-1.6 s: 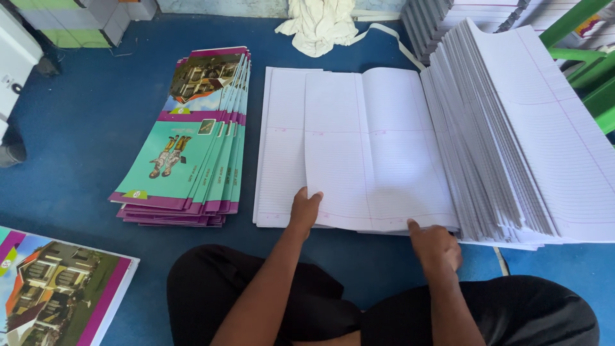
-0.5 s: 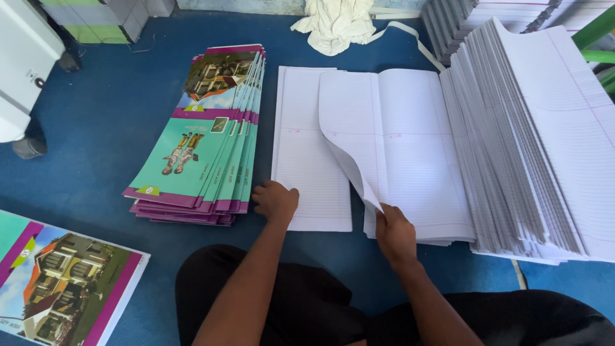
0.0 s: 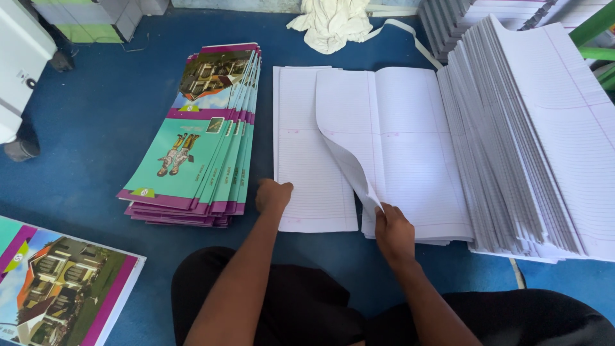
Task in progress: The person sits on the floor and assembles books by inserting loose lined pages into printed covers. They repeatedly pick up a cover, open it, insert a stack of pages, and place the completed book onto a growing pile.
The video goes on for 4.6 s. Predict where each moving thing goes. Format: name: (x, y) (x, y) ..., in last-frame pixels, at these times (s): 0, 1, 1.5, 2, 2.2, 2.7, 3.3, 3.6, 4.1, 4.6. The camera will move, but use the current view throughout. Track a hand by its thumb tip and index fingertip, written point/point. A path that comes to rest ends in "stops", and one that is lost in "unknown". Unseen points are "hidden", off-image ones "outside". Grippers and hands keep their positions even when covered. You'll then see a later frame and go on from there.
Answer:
open section of lined pages: (392, 154) (390, 149) (388, 154) (385, 161) (383, 162) (380, 166) (392, 166) stops
folded bundle of lined pages: (307, 154) (307, 154) (304, 154) (291, 153) stops
left hand: (289, 187)/(267, 187) (292, 180)/(280, 182) (279, 173)/(271, 170) (267, 177)/(257, 177) (266, 177)/(254, 176) (267, 195)/(258, 190) (279, 204)/(253, 188) (277, 198)/(262, 192) (271, 194)/(264, 192) (281, 204)/(256, 190)
right hand: (379, 209)/(380, 205) (379, 208)/(380, 205) (380, 210)/(382, 204) (370, 216)/(370, 207) (360, 222)/(361, 214) (354, 239)/(361, 216) stops

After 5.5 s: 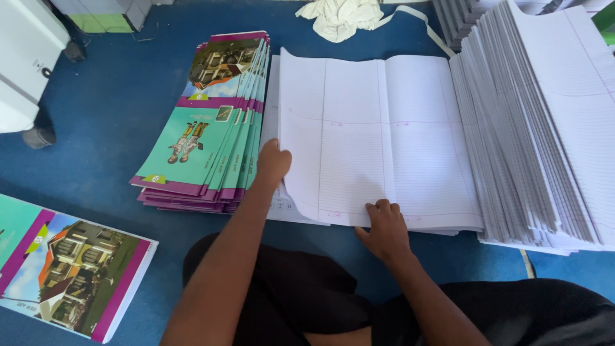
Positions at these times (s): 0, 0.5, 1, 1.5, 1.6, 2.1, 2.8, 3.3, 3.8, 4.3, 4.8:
folded bundle of lined pages: (302, 136) (314, 112) (332, 104) (370, 108) (381, 112) (399, 123) (405, 148) (435, 137) stops
left hand: (284, 155)/(285, 148) (302, 133)/(295, 109) (327, 126)/(317, 101) (362, 140)/(356, 118) (372, 152)/(366, 131) (415, 170)/(406, 147) (334, 193)/(324, 182) (330, 204)/(312, 191) (333, 231)/(310, 190) (331, 218)/(318, 201) (324, 217)/(316, 196)
right hand: (358, 229)/(371, 205) (367, 221)/(371, 205) (370, 220)/(372, 206) (371, 220)/(373, 208) (375, 217)/(375, 208) (448, 149)/(409, 158) (430, 171)/(437, 162) (463, 158)/(473, 145) (461, 153)/(471, 139) stops

